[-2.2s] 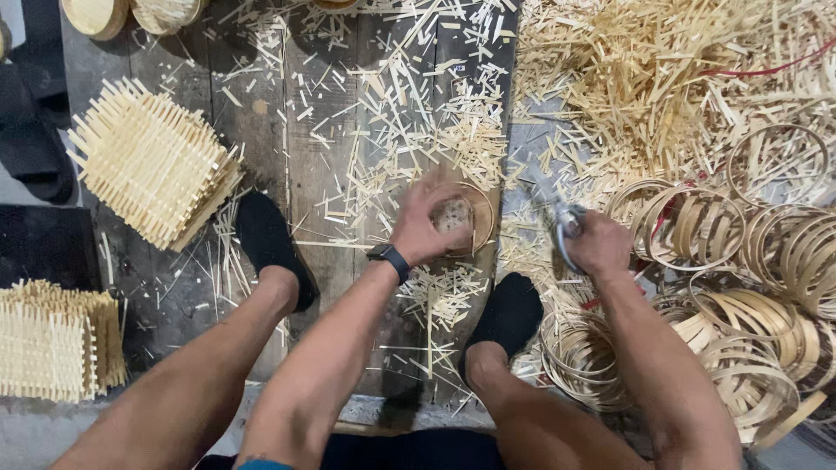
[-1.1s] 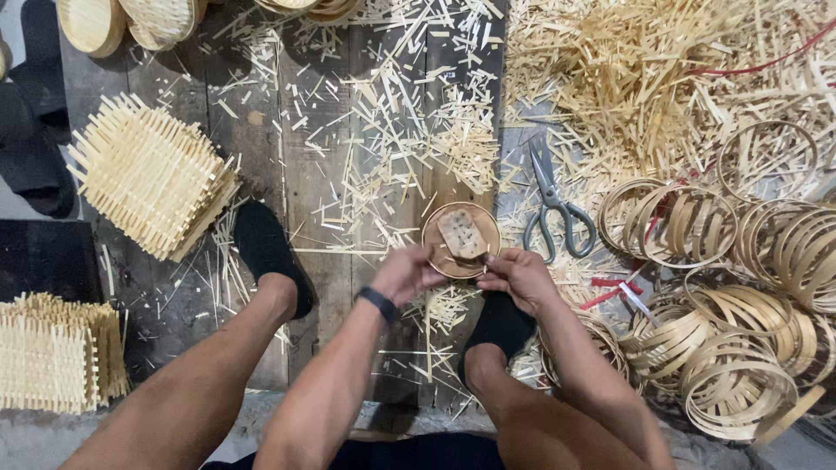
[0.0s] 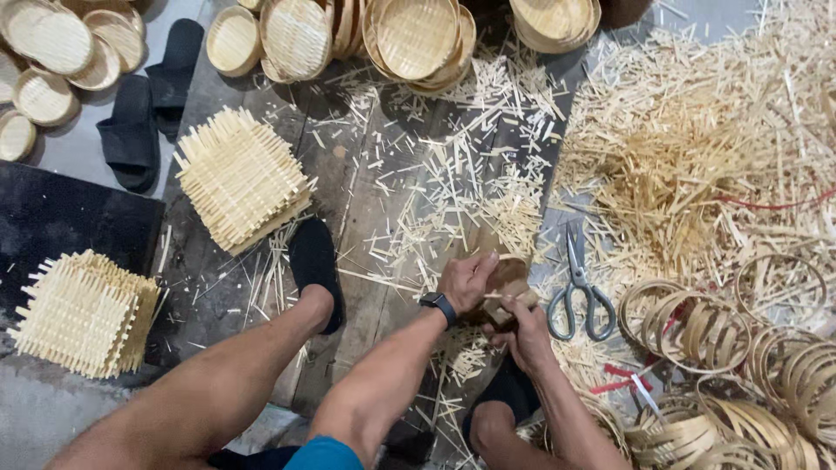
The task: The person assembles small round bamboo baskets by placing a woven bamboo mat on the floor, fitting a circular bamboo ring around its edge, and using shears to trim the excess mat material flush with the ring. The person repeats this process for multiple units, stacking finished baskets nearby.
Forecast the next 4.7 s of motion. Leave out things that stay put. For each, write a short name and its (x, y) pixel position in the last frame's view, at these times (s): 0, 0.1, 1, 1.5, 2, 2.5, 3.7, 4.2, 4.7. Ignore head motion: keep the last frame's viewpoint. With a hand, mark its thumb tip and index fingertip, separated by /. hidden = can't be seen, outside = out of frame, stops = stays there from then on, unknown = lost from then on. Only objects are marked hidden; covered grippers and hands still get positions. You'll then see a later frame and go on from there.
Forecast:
round wooden mold with block handle: (503, 290) (510, 305) (484, 289) (490, 280) (490, 280) hidden hidden hidden hidden
small round bamboo basket: (494, 279) (481, 272) outside stops
woven bamboo mat: (240, 176) (240, 176) (240, 176) (256, 169) (302, 173) (486, 275) (508, 270) stops
thin bamboo ring: hidden hidden hidden hidden hidden hidden (824, 385) (754, 395) (632, 430)
left hand: (490, 254)/(487, 270) (477, 236)/(472, 259) (450, 261)/(441, 235) (276, 200)/(270, 192) (299, 182)/(298, 166) (469, 330)/(478, 309) (439, 238)/(421, 217) (663, 375)/(686, 367) (592, 364)/(615, 384)
right hand: (510, 300)/(504, 301) (527, 309)/(511, 308) (507, 299)/(503, 299) (523, 313)/(512, 326) (531, 313)/(517, 318) (518, 293)/(523, 289) (820, 368)/(818, 369) (826, 381)/outside (689, 399)/(679, 381)

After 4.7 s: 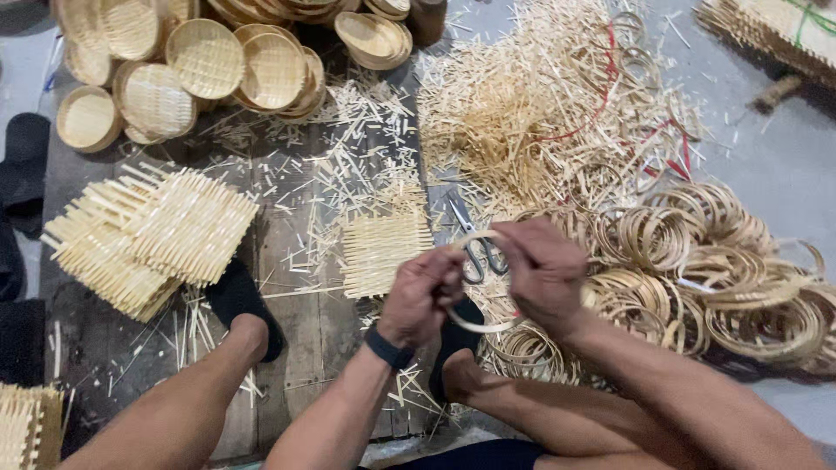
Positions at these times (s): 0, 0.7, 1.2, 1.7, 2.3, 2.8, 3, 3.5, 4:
thin bamboo ring: (483, 281) (618, 156) hidden hidden hidden hidden hidden hidden hidden
thin bamboo ring: hidden hidden (582, 215) (468, 173) (395, 312) (397, 259) (371, 240) (381, 265) (379, 264)
left hand: (448, 258)/(466, 264) (383, 235)/(382, 225) (387, 236)/(382, 232) (447, 233)/(450, 215) (359, 202)/(373, 227) (373, 209)/(399, 237) (322, 201)/(334, 212) (350, 212)/(342, 225) (344, 258)/(342, 252)
right hand: (496, 236)/(487, 229) (597, 168)/(607, 167) (591, 182)/(581, 182) (512, 151)/(506, 140) (388, 265)/(379, 257) (397, 230)/(409, 218) (440, 209)/(419, 213) (412, 216)/(413, 243) (406, 252)/(411, 246)

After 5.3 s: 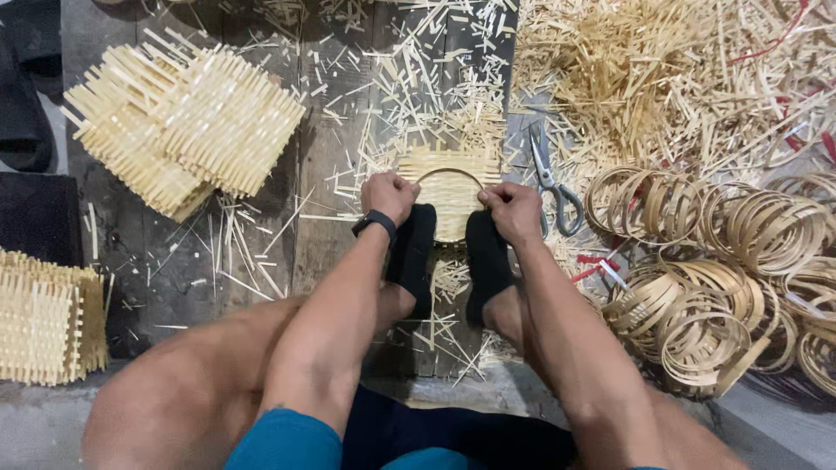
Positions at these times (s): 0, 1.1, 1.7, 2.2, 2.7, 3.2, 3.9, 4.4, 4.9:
metal shears with grey handles: (549, 183) (549, 183) (549, 183) (549, 183) (549, 183) (547, 188) (529, 228) (521, 219) (510, 216)
woven bamboo mat: (448, 193) (455, 205) (447, 210) (434, 211) (442, 215) (447, 203) (450, 206) stops
thin bamboo ring: (448, 204) (457, 201) (450, 204) (435, 206) (445, 221) (457, 205) stops
left hand: (417, 190)/(407, 194) (456, 168)/(453, 164) (435, 158)/(420, 151) (410, 175)/(404, 185) (443, 205)/(432, 187) (462, 239)/(451, 211) (468, 226)/(463, 182) (478, 233)/(471, 186) (473, 228)/(476, 189)
right hand: (483, 196)/(488, 195) (479, 174)/(486, 175) (442, 152)/(443, 161) (418, 162)/(435, 168) (572, 182)/(581, 174) (550, 239)/(576, 221) (535, 240)/(555, 225) (536, 228)/(554, 219) (527, 236)/(551, 225)

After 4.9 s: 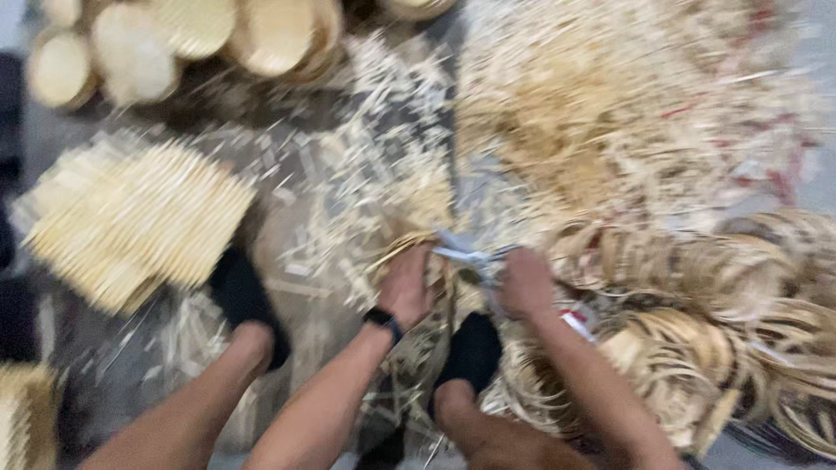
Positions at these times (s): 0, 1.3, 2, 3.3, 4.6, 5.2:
metal shears with grey handles: (481, 260) (475, 267) (470, 260) (472, 268) (495, 250) (495, 250)
round wooden mold with block handle: (415, 261) (419, 270) (421, 271) (416, 273) (424, 312) (428, 309)
woven bamboo mat: (413, 261) (415, 270) (417, 272) (414, 273) (431, 291) (429, 288)
thin bamboo ring: (413, 261) (415, 270) (417, 272) (414, 273) (431, 291) (429, 288)
left hand: (426, 283)/(425, 244) (429, 286)/(433, 263) (419, 287)/(423, 249) (436, 288)/(410, 246) (427, 278)/(427, 270) (421, 287)/(425, 276)
right hand: (492, 283)/(514, 270) (499, 276)/(508, 267) (491, 282)/(512, 268) (475, 287)/(502, 269) (449, 295)/(450, 287) (444, 292)/(444, 287)

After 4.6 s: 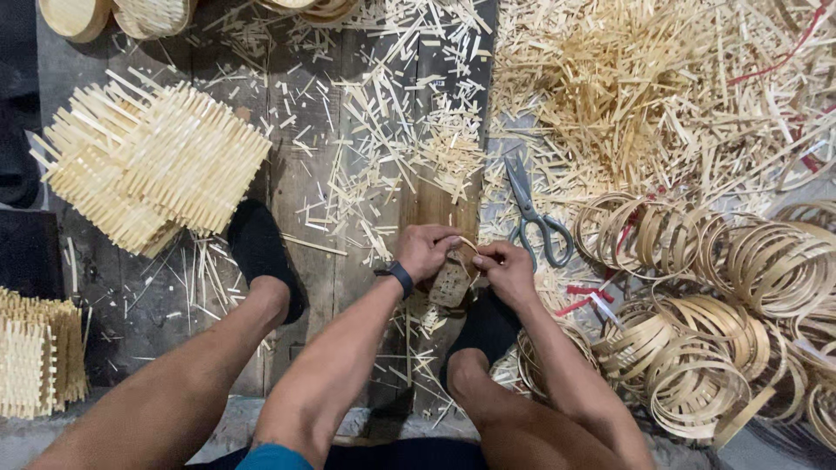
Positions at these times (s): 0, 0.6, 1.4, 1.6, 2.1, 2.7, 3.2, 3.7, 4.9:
round wooden mold with block handle: (451, 274) (456, 271) (453, 269) (448, 268) (456, 263) (444, 247) (444, 253) (449, 249) (526, 252)
woven bamboo mat: (460, 253) (459, 249) (456, 251) (453, 245) (458, 241) (434, 228) (441, 232) (440, 232) (421, 253)
thin bamboo ring: (460, 253) (459, 249) (456, 251) (453, 245) (458, 241) (434, 228) (441, 232) (440, 232) (421, 253)
left hand: (457, 239)/(457, 232) (451, 248)/(456, 237) (447, 254)/(454, 239) (436, 246)/(439, 228) (446, 244)/(455, 231) (437, 229)/(431, 217) (437, 234)/(439, 212) (440, 233)/(435, 221) (396, 227)/(392, 226)
right hand: (477, 259)/(479, 251) (475, 255)/(475, 250) (474, 257)/(472, 249) (476, 260)/(478, 244) (475, 244)/(471, 232) (436, 267)/(448, 250) (432, 275)/(454, 244) (434, 267)/(455, 249) (530, 258)/(521, 254)

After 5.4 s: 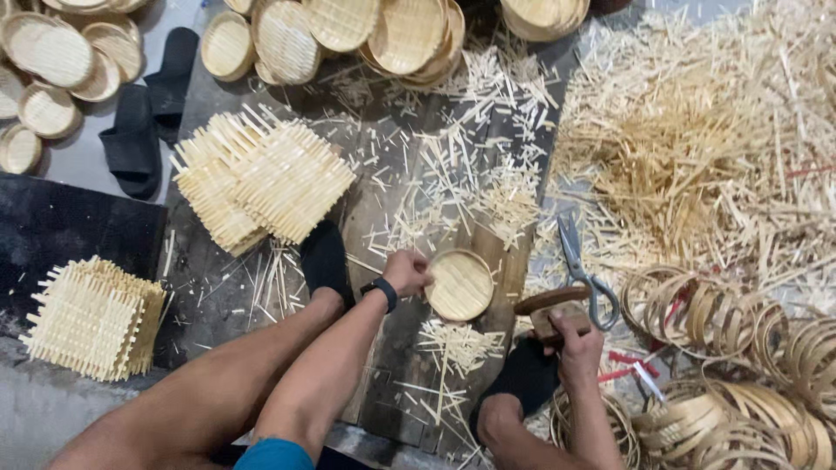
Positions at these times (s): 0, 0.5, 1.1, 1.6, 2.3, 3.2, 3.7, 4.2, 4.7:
round wooden mold with block handle: (555, 309) (544, 303) (472, 282) (472, 282) hidden hidden hidden hidden hidden
woven bamboo mat: (293, 180) (293, 180) (293, 180) (280, 177) (470, 280) (487, 285) stops
thin bamboo ring: hidden hidden hidden hidden hidden (726, 335) (723, 336) (642, 396) (566, 408)
left hand: (431, 279)/(429, 269) (467, 207)/(459, 217) (328, 200)/(311, 170) (311, 219)/(290, 183) (443, 325)/(468, 306) (424, 259)/(401, 238) (533, 286)/(536, 266) (624, 324)/(641, 336) (546, 267)/(546, 329)
right hand: (559, 314)/(554, 316) (549, 309)/(540, 300) (516, 301)/(507, 300) (530, 303)/(517, 305) (501, 289)/(502, 285) (701, 355)/(705, 335) (730, 362)/(728, 356) (666, 395)/(674, 355) (552, 354)/(564, 342)

